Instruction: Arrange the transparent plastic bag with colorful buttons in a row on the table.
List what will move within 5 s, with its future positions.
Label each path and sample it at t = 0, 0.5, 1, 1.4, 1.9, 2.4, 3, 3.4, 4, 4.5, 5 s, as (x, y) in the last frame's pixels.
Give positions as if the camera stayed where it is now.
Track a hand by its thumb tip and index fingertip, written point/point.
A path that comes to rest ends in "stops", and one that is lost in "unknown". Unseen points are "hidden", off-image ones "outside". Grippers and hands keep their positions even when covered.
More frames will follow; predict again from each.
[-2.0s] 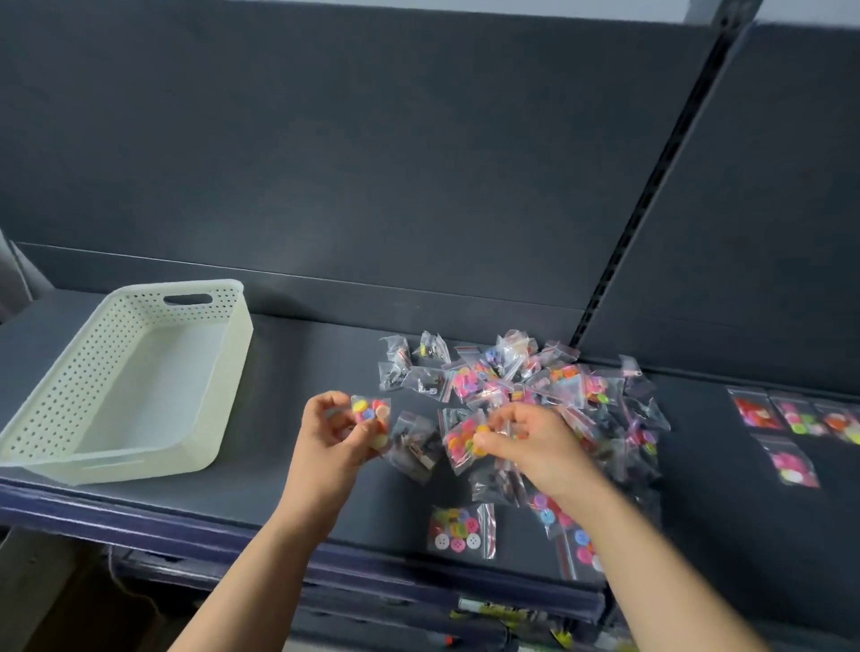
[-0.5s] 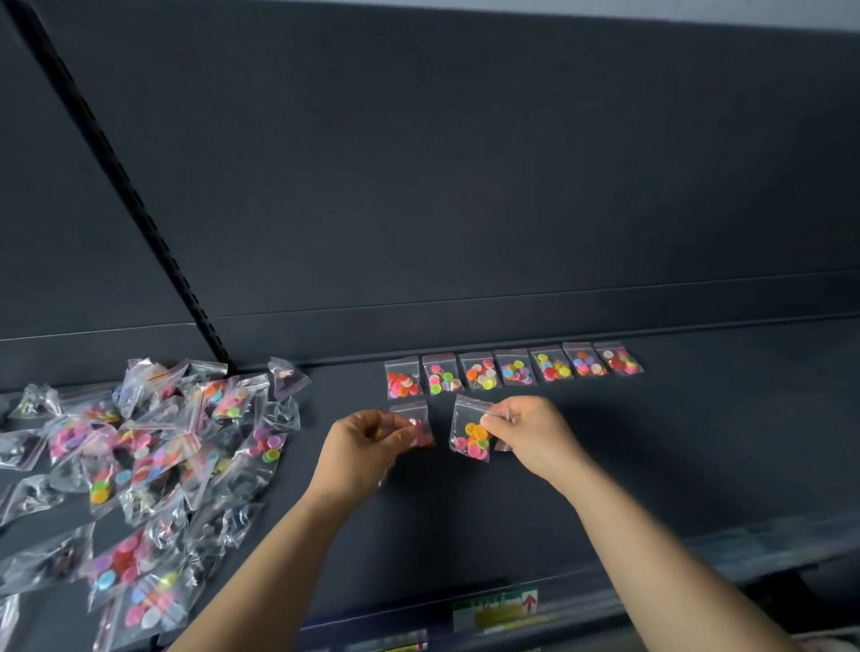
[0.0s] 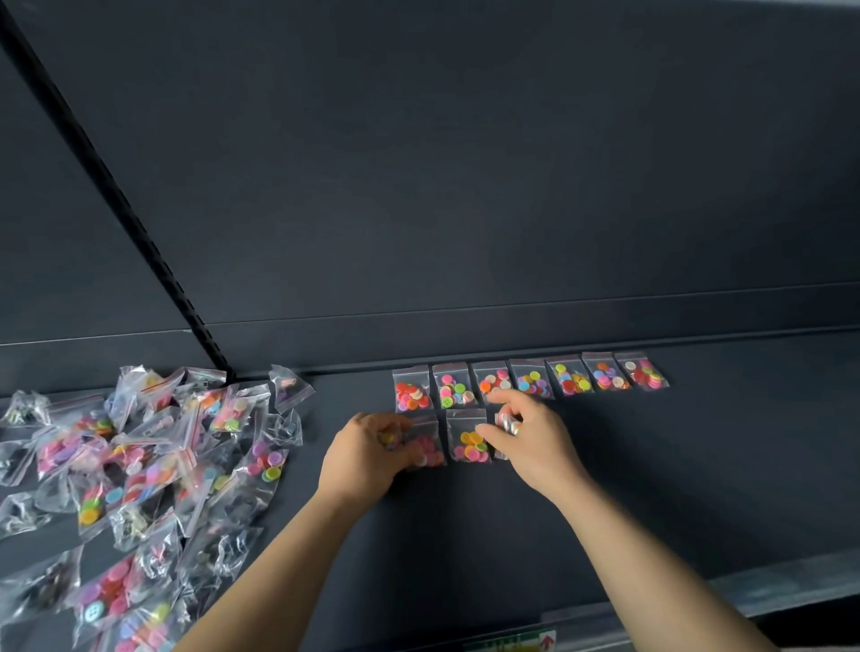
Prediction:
bag of blue, green and orange buttons: (508, 425) (498, 442) (516, 428) (533, 432) (512, 433) stops
bag of mixed buttons with yellow and turquoise: hidden hidden hidden hidden hidden (464, 427) (557, 429) (547, 424) stops
left hand: (424, 447)/(411, 421) (424, 450)/(420, 421) (519, 430)/(505, 443) (477, 416)/(479, 428) (452, 415)/(454, 434) (469, 411)/(471, 413) (559, 419)/(548, 424) (547, 424)/(542, 434) (521, 430)/(506, 421) (519, 432)/(506, 422) (514, 416)/(521, 387)
right hand: (480, 424)/(487, 395) (467, 441)/(466, 411) (520, 422)/(513, 416) (540, 428)/(548, 422) (510, 437)/(508, 413) (520, 415)/(513, 407) (568, 402)/(561, 397) (577, 403)/(571, 404) (568, 404)/(560, 409) (555, 432)/(543, 402) (572, 415)/(564, 417)

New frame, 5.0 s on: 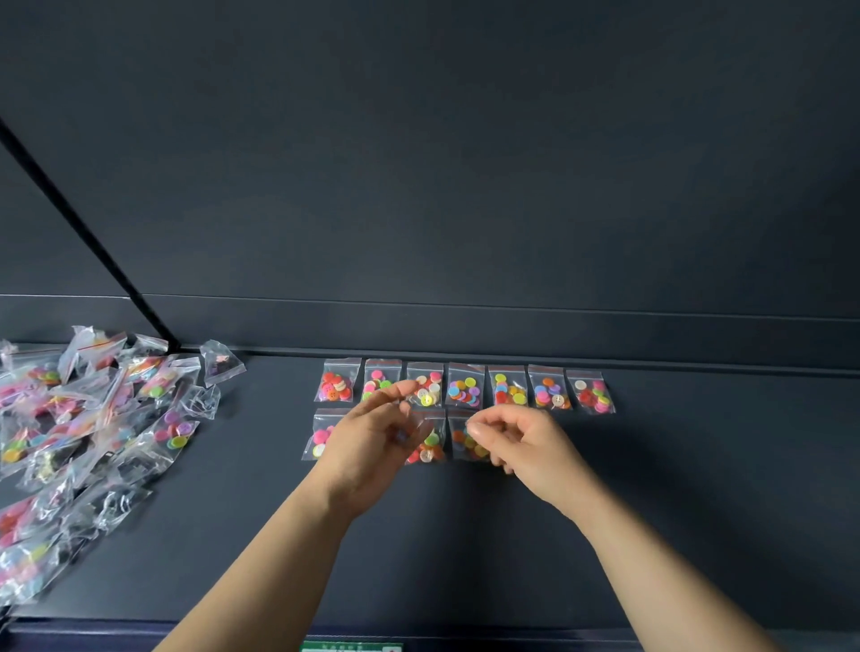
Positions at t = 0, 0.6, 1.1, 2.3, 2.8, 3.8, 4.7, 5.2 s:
bag of pink, blue and red buttons: (410, 414) (499, 420) (520, 451) (515, 437) stops
bag of white, blue and orange buttons: hidden hidden hidden hidden hidden hidden (56, 379) (58, 399)
left hand: (410, 419)/(424, 390) (500, 427)/(494, 423) (517, 443)/(507, 436) (466, 437)/(463, 413) (192, 457)/(189, 461) outside outside (20, 384)/outside
right hand: (471, 427)/(466, 427) (521, 419)/(516, 414) (527, 449)/(536, 454) (516, 438)/(514, 413) (385, 375)/(375, 371) outside/(6, 354) (76, 376)/(43, 352) (33, 400)/(51, 383)

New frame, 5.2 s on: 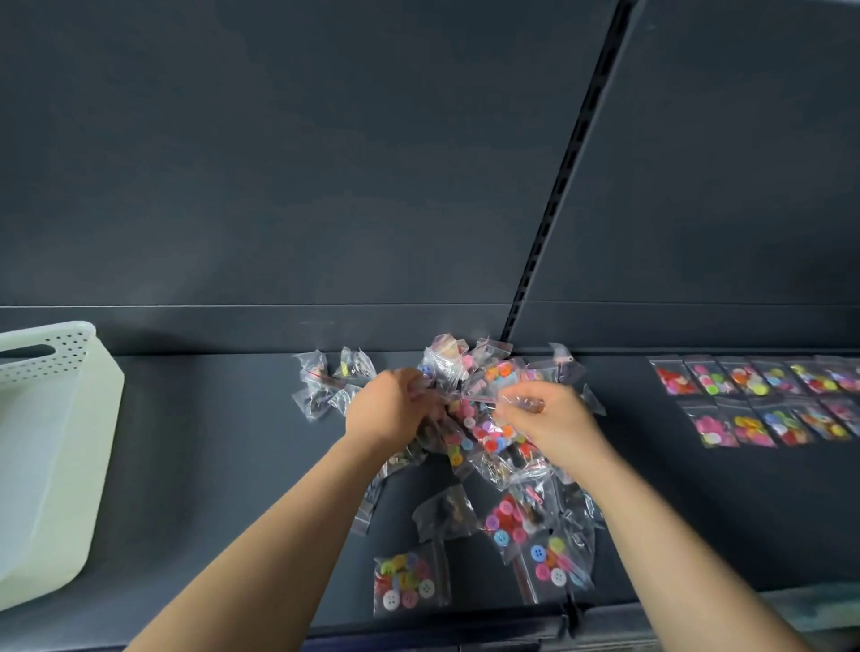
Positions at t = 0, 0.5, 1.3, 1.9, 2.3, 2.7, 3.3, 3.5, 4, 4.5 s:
bag of orange, blue, white and pink buttons: hidden (491, 433) (579, 465) outside outside outside outside outside stops
bag of white, blue and orange buttons: (521, 402) (518, 430) (749, 519) outside outside outside outside outside outside outside
bag of mostly pink buttons: (425, 391) (411, 382) (575, 469) outside outside outside outside outside outside outside
left hand: (436, 391)/(416, 407) (401, 374)/(404, 385) (590, 455)/(590, 471) outside outside outside outside outside outside outside
right hand: (496, 405)/(493, 388) (490, 445)/(492, 426) (593, 464)/(589, 447) outside outside outside outside outside outside outside

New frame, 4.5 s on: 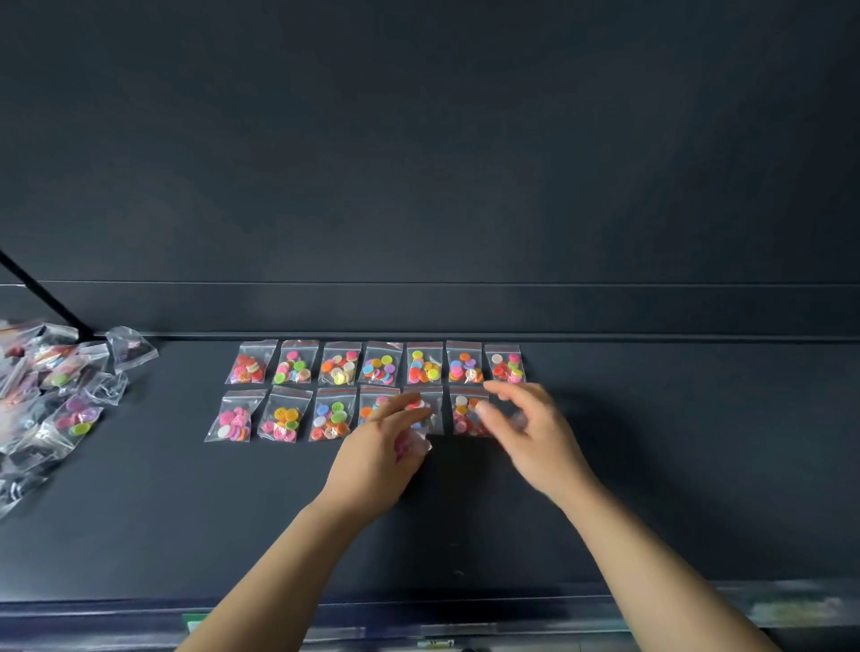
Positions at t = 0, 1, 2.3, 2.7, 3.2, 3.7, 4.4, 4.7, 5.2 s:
bag of pink, orange, blue and white buttons: hidden hidden hidden hidden hidden (403, 420) (223, 485) (212, 480) (212, 479)
bag of mostly pink buttons: (411, 442) (484, 416) (433, 415) (430, 413) (426, 413) (379, 408) (195, 456) (189, 440) (161, 437)
left hand: (425, 438)/(434, 410) (529, 425)/(514, 431) (466, 418)/(459, 420) (463, 415)/(459, 417) (458, 416)/(455, 419) (389, 409)/(401, 403) (211, 470)/(206, 453) (203, 454)/(198, 429) (159, 429)/(167, 432)
right hand: (486, 402)/(482, 387) (533, 401)/(530, 407) (523, 383)/(511, 363) (516, 388)/(497, 366) (517, 382)/(495, 362) (405, 428)/(409, 416) (231, 488)/(232, 498) (212, 484)/(231, 471) (201, 480)/(232, 455)

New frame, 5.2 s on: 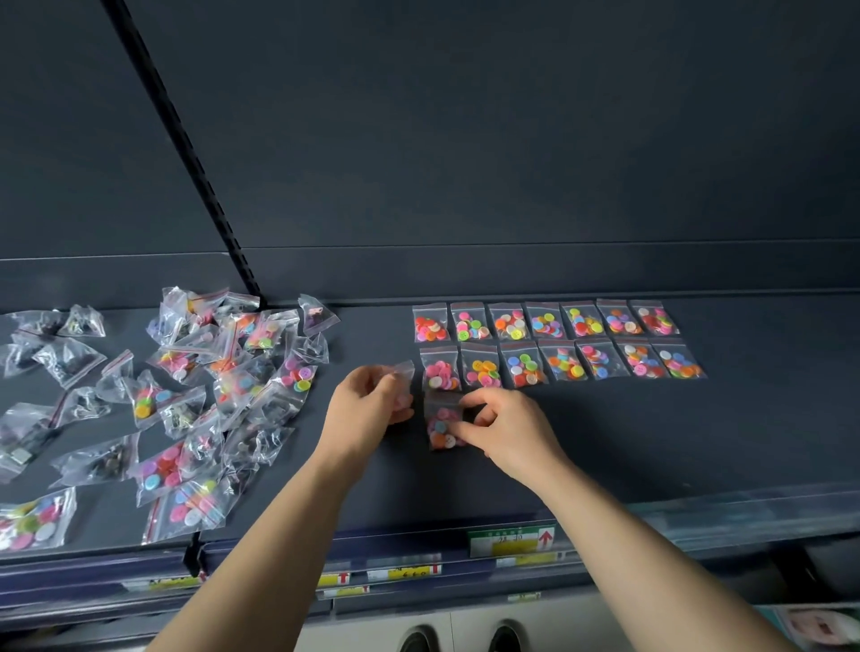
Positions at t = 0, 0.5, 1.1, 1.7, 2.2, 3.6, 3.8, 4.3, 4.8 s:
bag of mostly pink buttons: (399, 386) (469, 392) (494, 425) stops
bag of pink, red and teal buttons: hidden hidden hidden hidden hidden (173, 363) (177, 360) (96, 332) (103, 375)
bag of orange, pink and yellow buttons: hidden hidden hidden hidden hidden (207, 340) (232, 335) (238, 342) (248, 340)
left hand: (397, 379)/(401, 381) (456, 379)/(459, 383) (449, 416)/(446, 399) (456, 426)/(452, 402) (391, 406)/(388, 391) (71, 367)/(53, 357) (162, 353)/(146, 351) (69, 323)/(64, 327) (81, 333)/(95, 358)
right hand: (445, 422)/(455, 401) (486, 410)/(488, 399) (506, 425)/(506, 421) (488, 424)/(487, 393) (490, 377)/(484, 359) (220, 325)/(209, 323) (249, 312)/(242, 304) (245, 323)/(240, 325) (273, 319)/(264, 321)

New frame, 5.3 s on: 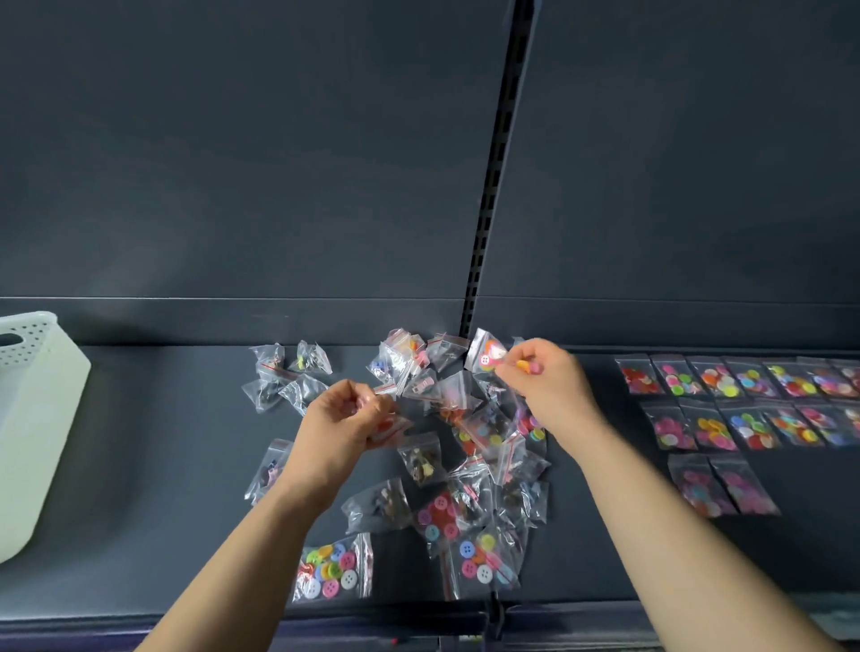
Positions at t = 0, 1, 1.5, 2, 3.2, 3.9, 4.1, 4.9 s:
bag of pink, red and teal buttons: (386, 428) (824, 514) (835, 494) (804, 489) hidden (843, 497) stops
bag of orange, pink and yellow buttons: (494, 355) outside outside hidden outside (859, 495) outside outside
bag of pink and peach buttons: hidden (772, 529) (783, 512) (736, 504) outside (810, 520) (804, 523) outside
left hand: (390, 398)/(381, 406) (797, 482)/(794, 499) (806, 464)/(801, 476) (767, 486)/(751, 472) outside (834, 483)/(808, 467) (829, 488)/(795, 466) outside
right hand: (495, 369)/(503, 368) (830, 510)/(840, 520) outside/(852, 507) (809, 485)/(813, 483) outside (859, 464)/(841, 441) outside/(834, 475) outside

